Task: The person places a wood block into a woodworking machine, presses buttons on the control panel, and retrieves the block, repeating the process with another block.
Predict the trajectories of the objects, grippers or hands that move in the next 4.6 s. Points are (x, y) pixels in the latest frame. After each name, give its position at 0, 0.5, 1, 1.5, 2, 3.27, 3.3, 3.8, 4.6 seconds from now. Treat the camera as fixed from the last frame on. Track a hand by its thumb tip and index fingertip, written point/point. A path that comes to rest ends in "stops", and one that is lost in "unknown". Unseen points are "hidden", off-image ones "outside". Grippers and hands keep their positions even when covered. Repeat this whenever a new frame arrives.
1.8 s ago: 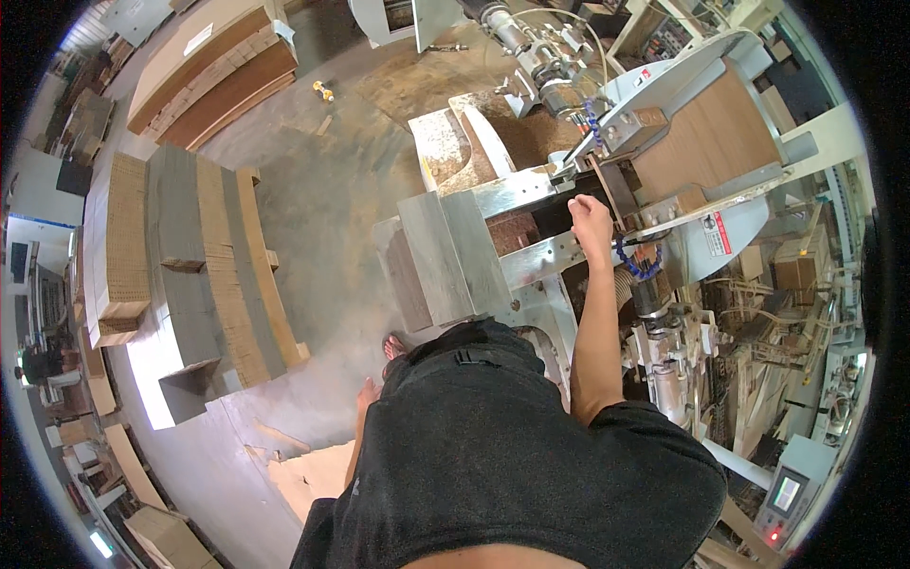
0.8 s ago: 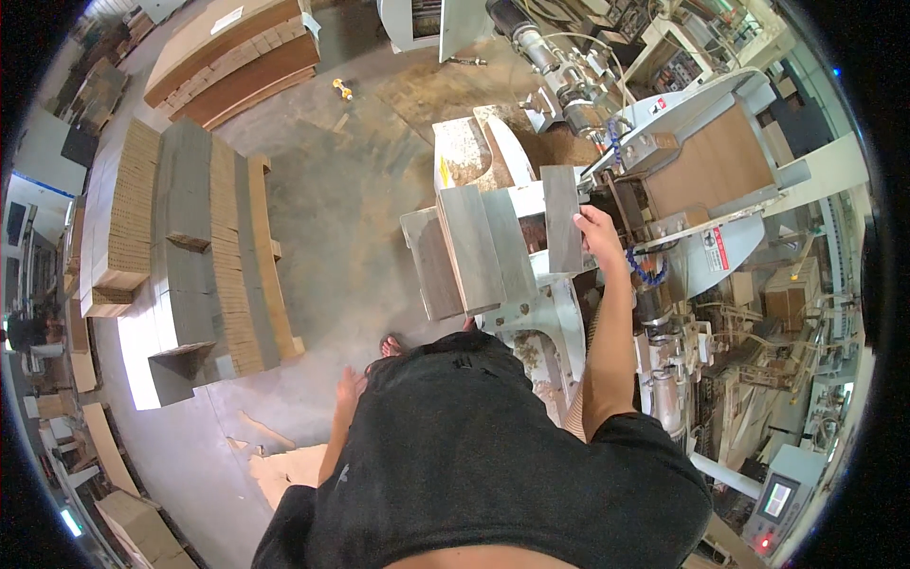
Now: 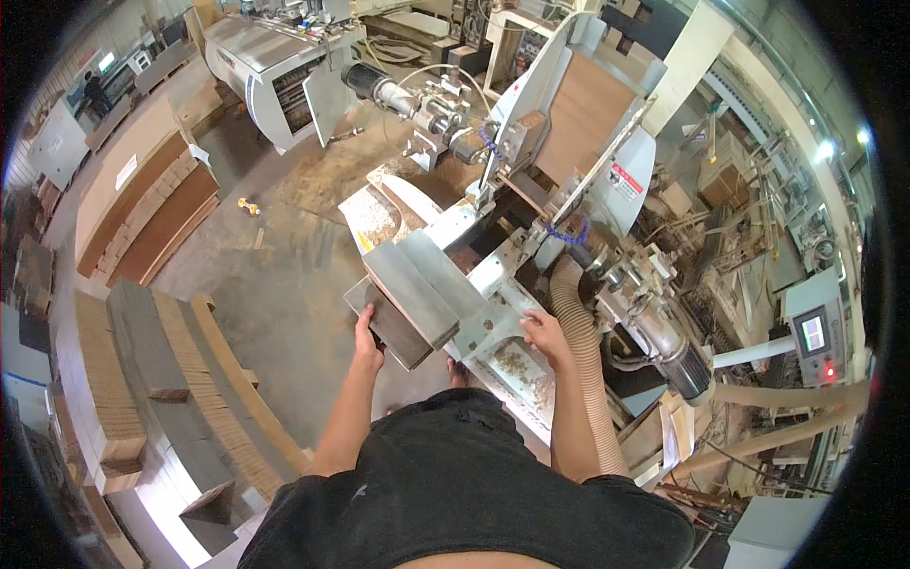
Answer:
stack of grey-faced wood boards: (391, 324) (336, 347) (517, 133) (607, 55) (623, 62) hidden hidden hidden hidden
grey-faced wood board: hidden hidden hidden hidden hidden (484, 230) (481, 234) (443, 267) (429, 279)
left hand: (371, 305)/(381, 304) (301, 329)/(312, 321) (483, 77)/(497, 91) (590, 15)/(577, 50) (607, 20)/(590, 66) (326, 433)/(339, 434) (341, 448)/(353, 451) (369, 444)/(378, 448) (385, 295)/(394, 301)
right hand: (523, 322)/(525, 318) (500, 339)/(502, 333) (506, 337)/(509, 328) (517, 362)/(521, 359) (525, 339)/(528, 336) (489, 234)/(495, 230) (486, 238)/(493, 235) (461, 256)/(454, 253) (437, 260)/(420, 274)

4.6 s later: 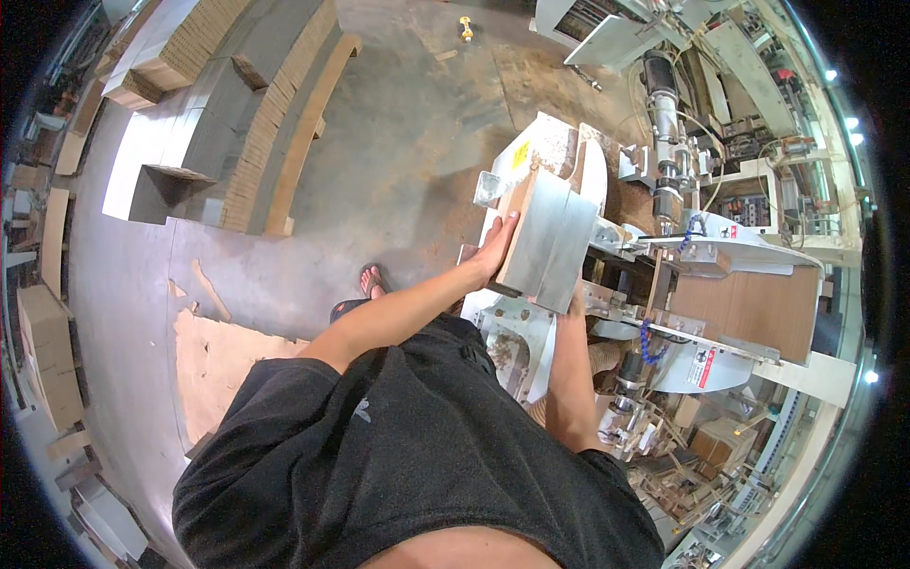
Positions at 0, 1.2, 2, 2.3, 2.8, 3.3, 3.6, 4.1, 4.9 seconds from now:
tall stack of grey-faced wood boards: (532, 235) (499, 224) stops
grey-faced wood board: (566, 253) (545, 235) stops
grey-faced wood board: hidden (626, 263) (518, 238) (536, 237) hidden hidden hidden hidden hidden
left hand: (513, 213)/(503, 221) (329, 265)/(318, 271) (335, 324)/(328, 328) (351, 333)/(348, 337) (350, 399)/(354, 403) (339, 408)/(347, 409) (340, 408)/(348, 410) (338, 369)/(344, 375) (357, 349)/(367, 353)
right hand: (575, 245)/(548, 234) (627, 276)/(636, 277) (532, 245)/(529, 242) (541, 250)/(542, 244) (543, 293)/(556, 279) (550, 289)/(565, 263) (552, 299)/(568, 272) (552, 283)/(561, 274) (608, 257)/(609, 261)

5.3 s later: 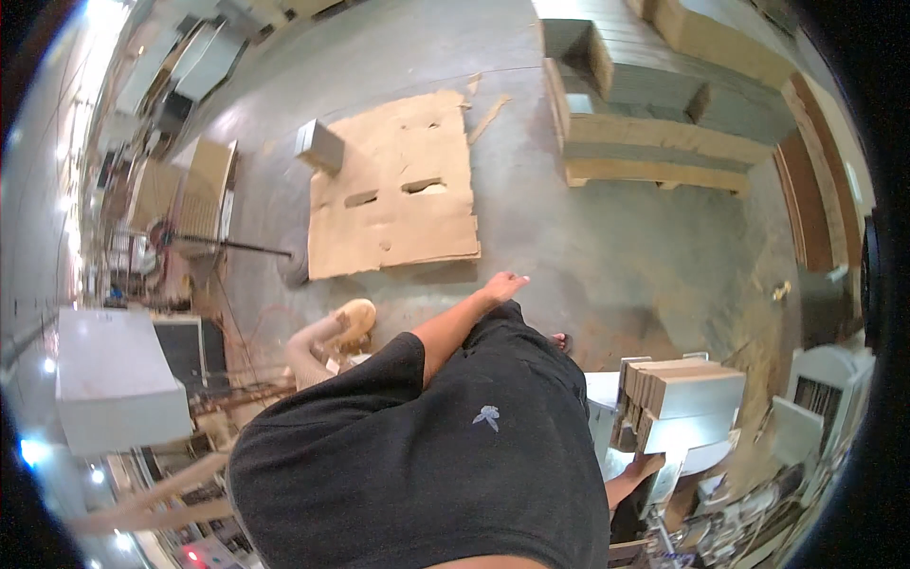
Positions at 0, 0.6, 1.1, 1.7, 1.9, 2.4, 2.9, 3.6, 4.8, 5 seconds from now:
grey-faced wood board: (664, 479) hidden hidden hidden hidden (656, 428) (656, 428) hidden hidden hidden
grey-faced wood board: hidden hidden hidden hidden hidden (656, 520) (661, 486) (667, 434) stops
left hand: (527, 280)/(514, 281) (454, 303)/(450, 314) (451, 275)/(448, 281) (466, 273)/(460, 281) (476, 266)/(473, 278) (522, 270)/(513, 275) (523, 278)/(517, 275) (506, 248)/(509, 237) (506, 259)/(507, 253) (515, 259)/(516, 252)
right hand: (664, 444)/(664, 437) (650, 448)/(650, 448) (627, 449)/(631, 450) (616, 449)/(615, 448) (621, 443)/(620, 440) (642, 509)/(642, 519) (644, 485)/(642, 482) (638, 436)/(634, 438) (614, 429)/(606, 435) (616, 426)/(609, 433)

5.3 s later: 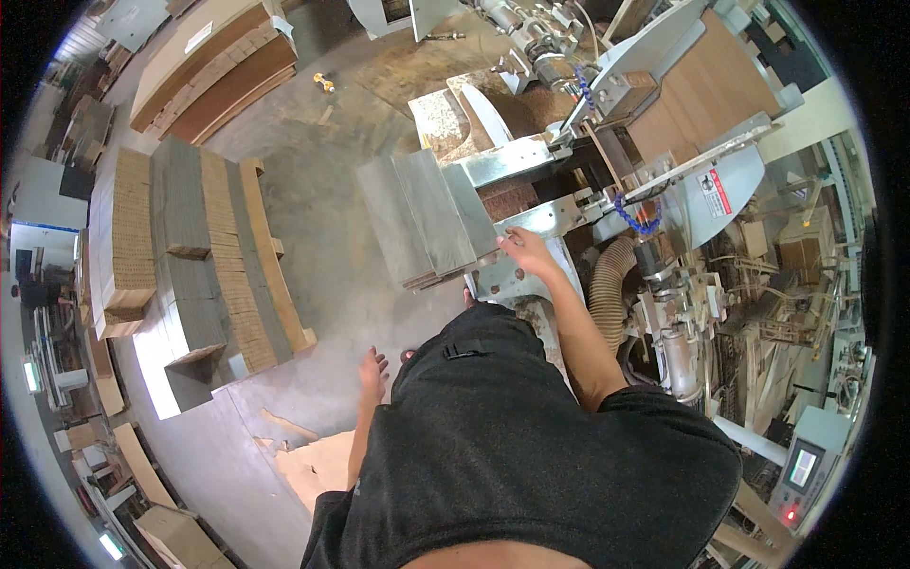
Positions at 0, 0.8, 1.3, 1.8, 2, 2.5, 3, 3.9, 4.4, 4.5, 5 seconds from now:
grey-faced wood board: hidden (569, 166) (475, 205) (473, 209) (473, 209) (473, 209) (473, 209) (473, 209) (473, 209) (473, 209) hidden
grey-faced wood board: hidden hidden hidden hidden hidden hidden hidden (572, 166) (519, 176) (492, 188) (479, 210)
left hand: (371, 349)/(375, 351) (402, 381)/(397, 384) (382, 366)/(374, 361) (375, 357)/(369, 351) (368, 344)/(370, 351) (360, 341)/(363, 346) (384, 338)/(381, 337) (397, 355)/(396, 357) (397, 358)/(390, 352) (395, 358)/(388, 352) (382, 354)/(376, 350)
right hand: (500, 241)/(506, 236) (581, 174)/(585, 170) (487, 202)/(486, 196) (518, 258)/(525, 250) (524, 288)/(528, 281) (523, 262)/(528, 256) (735, 62)/(733, 64) (578, 162)/(597, 151) (534, 183)/(532, 186) (511, 193)/(508, 196) (488, 218)/(495, 209)

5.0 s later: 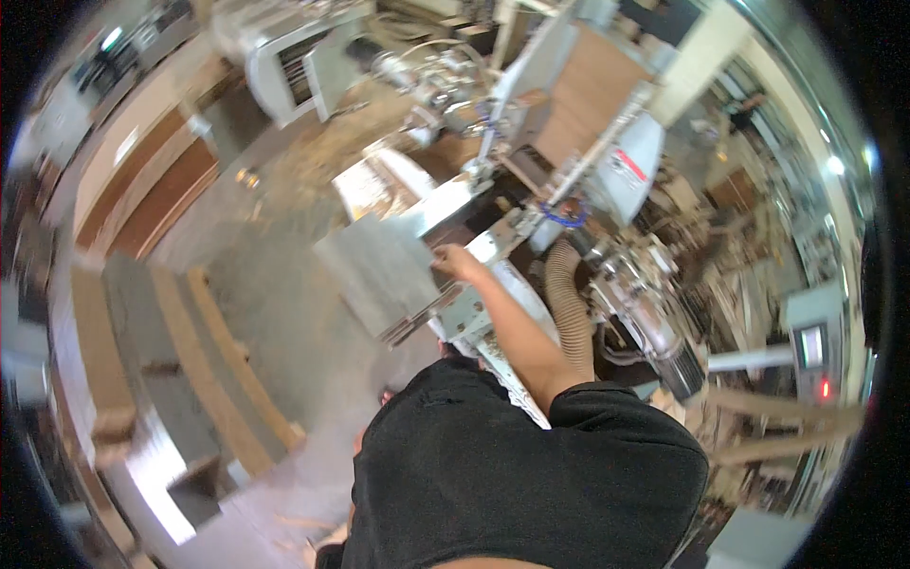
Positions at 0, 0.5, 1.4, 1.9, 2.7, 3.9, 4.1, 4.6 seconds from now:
grey-faced wood board: hidden hidden hidden hidden (479, 192) (417, 256) stops
left hand: (374, 424)/(367, 423) (333, 398)/(337, 405) (374, 416)/(369, 417) (371, 383)/(374, 388) (393, 419)/(388, 415) (357, 419)/(353, 421) (346, 396)/(349, 401) (371, 401)/(367, 400)
right hand: (432, 264)/(436, 255) (441, 295)/(452, 285) (459, 297)/(463, 285) (480, 261)/(480, 253) (492, 202)/(496, 194) (435, 273)/(439, 273) (434, 275)/(437, 276) (432, 278)/(435, 283)

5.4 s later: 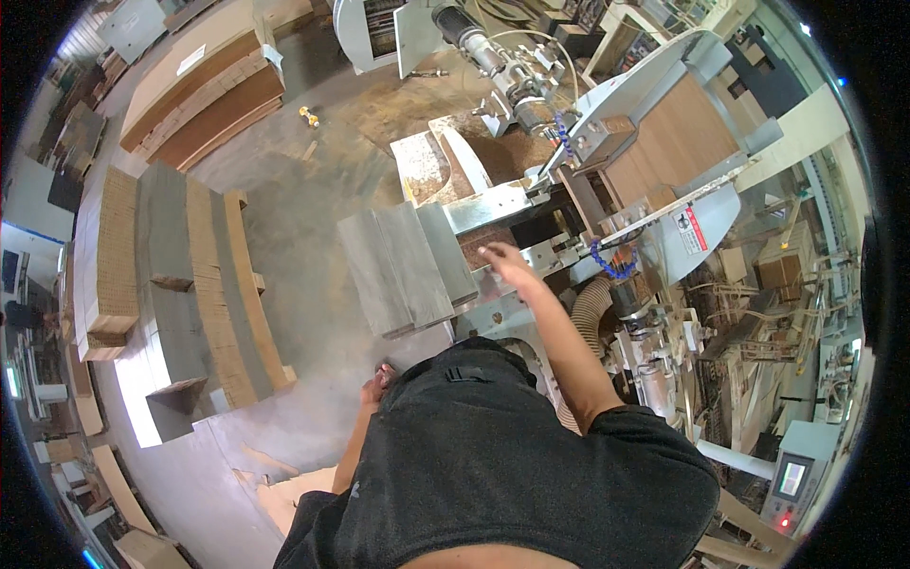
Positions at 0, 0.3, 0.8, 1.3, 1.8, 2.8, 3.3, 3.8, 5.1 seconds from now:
tall stack of grey-faced wood boards: (374, 275) (374, 275) (374, 275) (374, 275) (363, 278) (368, 266) (719, 110) (727, 93) (729, 103)
grey-faced wood board: hidden (533, 182) (513, 223) (461, 248) (450, 251) (450, 251) hidden hidden hidden
left hand: (385, 386)/(380, 375) (377, 391)/(377, 387) (374, 397)/(368, 390) (345, 356)/(353, 357) (361, 254)/(390, 260) (345, 243)/(371, 237) (720, 63)/(712, 80) (740, 55)/(720, 70) (742, 67)/(723, 87)
right hand: (479, 251)/(484, 250) (526, 202)/(540, 192) (524, 221)/(524, 222) (469, 243)/(472, 237) (430, 337)/(424, 336) (465, 357)/(464, 350) (513, 332)/(513, 324) (528, 342)/(526, 335) (528, 335)/(529, 330)

